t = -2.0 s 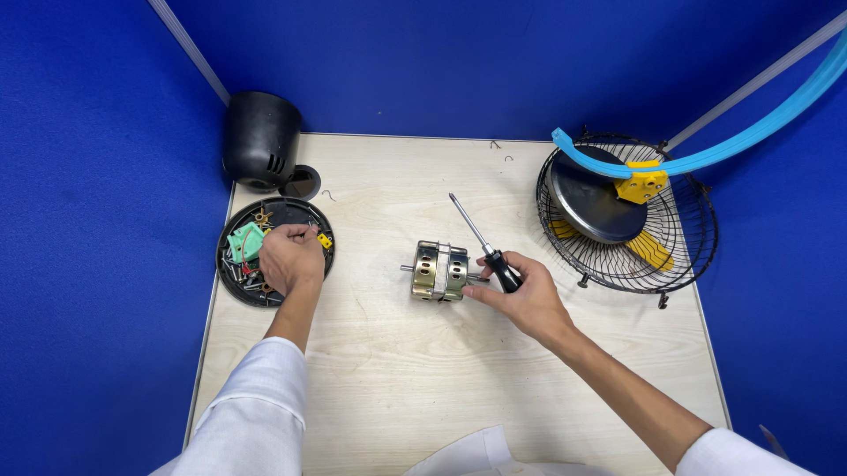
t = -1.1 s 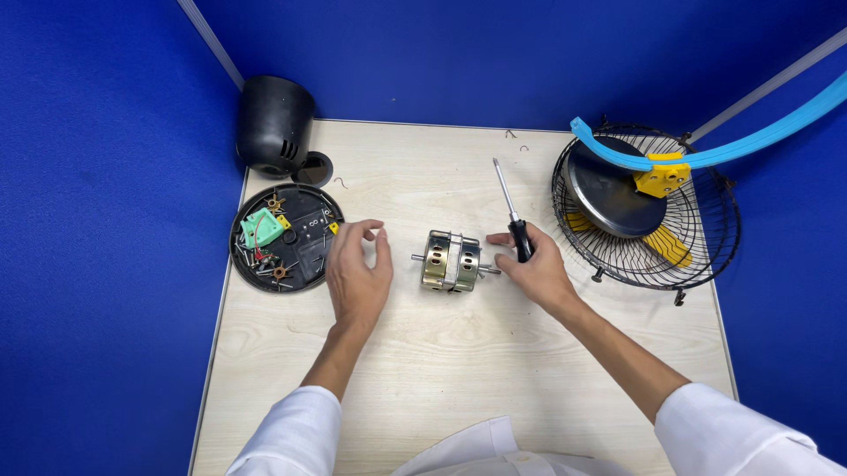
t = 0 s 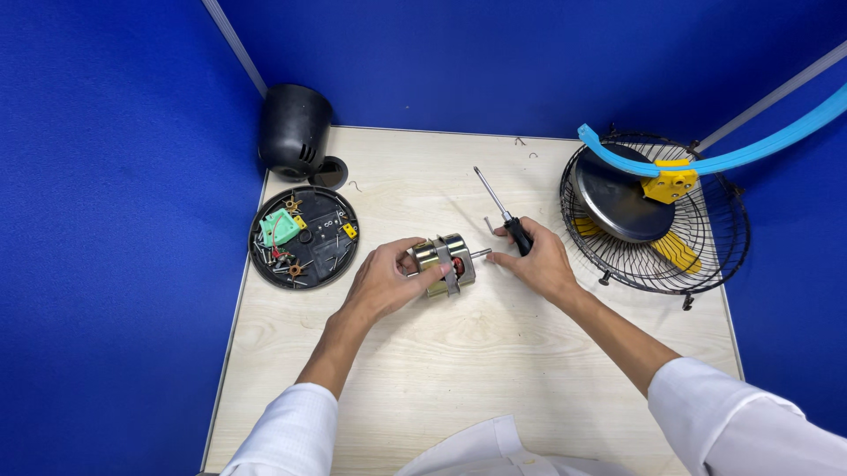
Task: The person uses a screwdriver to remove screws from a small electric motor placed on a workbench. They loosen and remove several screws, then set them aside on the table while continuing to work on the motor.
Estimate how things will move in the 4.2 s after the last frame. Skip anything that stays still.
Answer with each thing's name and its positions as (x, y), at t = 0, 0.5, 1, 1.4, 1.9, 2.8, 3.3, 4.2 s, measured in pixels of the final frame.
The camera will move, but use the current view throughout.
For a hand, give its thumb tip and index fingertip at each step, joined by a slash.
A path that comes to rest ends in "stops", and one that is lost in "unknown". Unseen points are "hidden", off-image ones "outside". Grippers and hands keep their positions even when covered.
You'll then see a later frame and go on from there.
small metal electric motor: (445, 264) (438, 240) (443, 242) stops
left hand: (446, 276)/(420, 243) (420, 236)/(399, 217) (423, 243)/(421, 219) (424, 246)/(400, 229) (382, 263)/(380, 258) (324, 226)/(318, 225) (339, 215)/(333, 212) (394, 217)/(389, 214)
right hand: (487, 263)/(501, 241) (490, 253)/(500, 236) (472, 255)/(483, 242) (471, 238)/(482, 238) (467, 252)/(479, 242) (478, 237)/(484, 232) (484, 236)/(490, 234) (493, 245)/(496, 242)

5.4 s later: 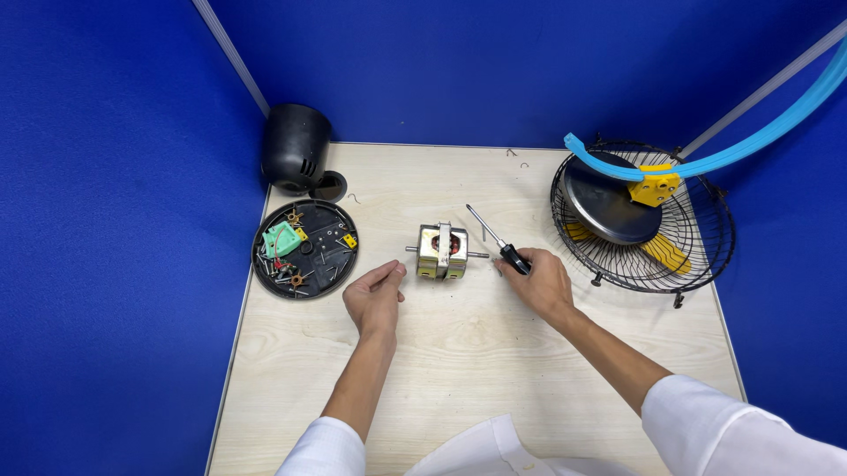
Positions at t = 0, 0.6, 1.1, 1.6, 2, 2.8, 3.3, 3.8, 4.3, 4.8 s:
black-handled screwdriver: (503, 246) (487, 240) (493, 240) (491, 246) (479, 248) (464, 245) stops
left hand: (403, 267)/(400, 264) (428, 269)/(423, 261) (436, 268)/(431, 264) (437, 266)/(434, 263) (437, 267)/(436, 263) (425, 253)/(423, 251) (439, 254)/(436, 254) (433, 251)/(430, 253) (421, 255)/(419, 255) (422, 259)/(420, 256)
right hand: (497, 269)/(508, 274) (468, 272)/(477, 268) (458, 261)/(464, 267) (456, 261)/(461, 270) (456, 268)/(454, 264) (445, 267)/(442, 269) (447, 266)/(446, 269) (448, 266)/(446, 267) (447, 275)/(446, 265) (449, 279)/(448, 273)

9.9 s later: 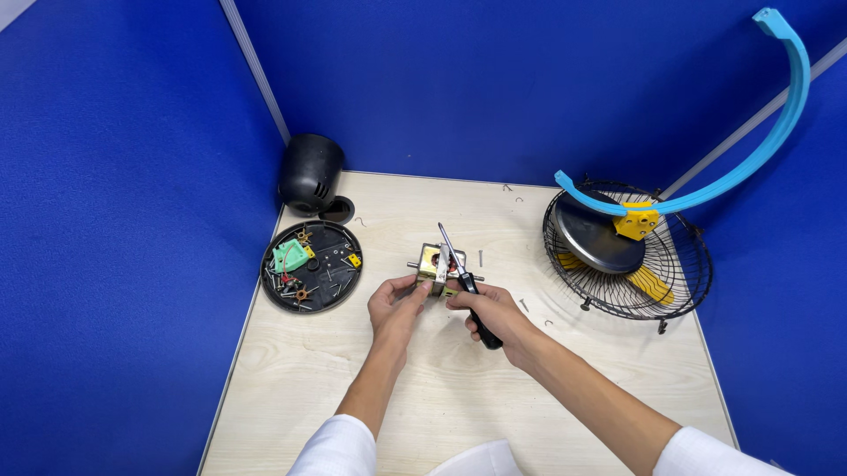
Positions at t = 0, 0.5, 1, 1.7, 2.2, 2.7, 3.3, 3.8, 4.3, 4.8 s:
black-handled screwdriver: (463, 272) (460, 275) (490, 286) (503, 303) (499, 305) (496, 298) (500, 306) (498, 306) (500, 308) (485, 312)
left hand: (428, 281)/(419, 280) (426, 277)/(416, 279) (427, 271)/(414, 278) (428, 272)/(417, 278) (426, 272)/(416, 279) (424, 272)/(415, 281) (428, 279)/(418, 278) (426, 273)/(416, 278) (439, 278)/(417, 273) (452, 292)/(424, 264)
right hand: (451, 301)/(445, 291) (449, 303)/(442, 290) (488, 308)/(489, 295) (508, 321)/(515, 311) (505, 319)/(511, 315) (502, 315)/(509, 305) (508, 309)/(510, 315) (506, 320)/(509, 317) (507, 326)/(513, 315) (492, 326)/(498, 318)

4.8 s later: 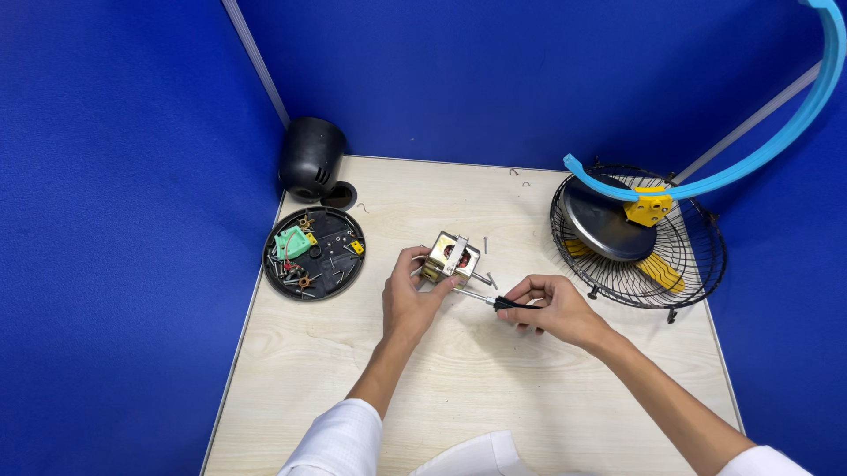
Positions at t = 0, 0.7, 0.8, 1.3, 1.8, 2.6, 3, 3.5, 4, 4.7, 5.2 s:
black-handled screwdriver: (494, 301) (521, 308) (518, 307) (515, 303) (516, 303) (515, 304) (517, 305) (512, 307) (512, 305) stops
left hand: (459, 281)/(431, 252) (457, 283)/(427, 261) (456, 284)/(424, 266) (454, 289)/(431, 278) (452, 288)/(432, 279) (451, 287)/(434, 279) (451, 288)/(432, 278) (445, 278)/(427, 270) (437, 286)/(425, 270) (439, 278)/(431, 263) (442, 279)/(431, 265)
right hand: (501, 316)/(506, 307) (532, 321)/(536, 315) (528, 320)/(532, 313) (525, 318)/(529, 309) (527, 317)/(531, 307) (527, 317)/(531, 309) (527, 320)/(528, 307) (517, 324)/(520, 314) (522, 315)/(517, 313) (532, 312)/(530, 307) (532, 321)/(538, 311)

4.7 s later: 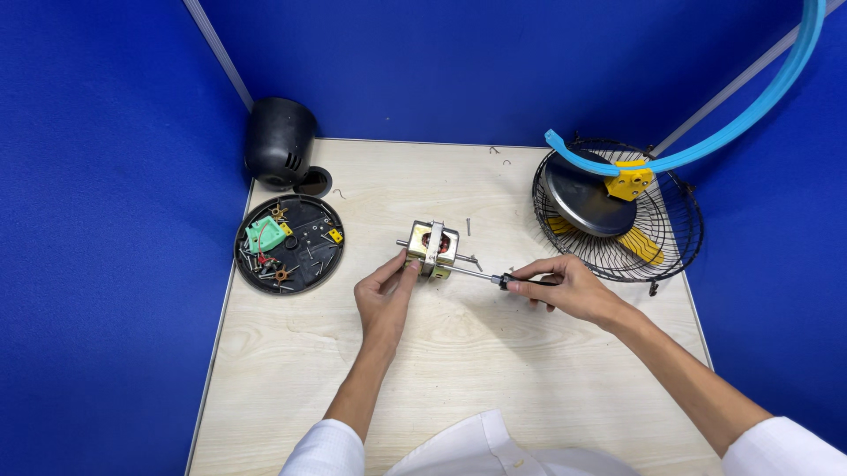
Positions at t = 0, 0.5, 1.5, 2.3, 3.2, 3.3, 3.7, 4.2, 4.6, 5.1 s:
black-handled screwdriver: (499, 280) (499, 283) (499, 282) (499, 281) (499, 281) (498, 282) (496, 287) (501, 286) (501, 289) (500, 298)
right hand: (513, 292)/(510, 287) (513, 300)/(518, 290) (514, 288)/(511, 293) (510, 288)/(511, 291) (511, 298)/(517, 289) (510, 294)/(514, 291) (507, 305)/(510, 292) (516, 291)/(514, 292) (511, 306)/(513, 301) (511, 307)/(511, 316)

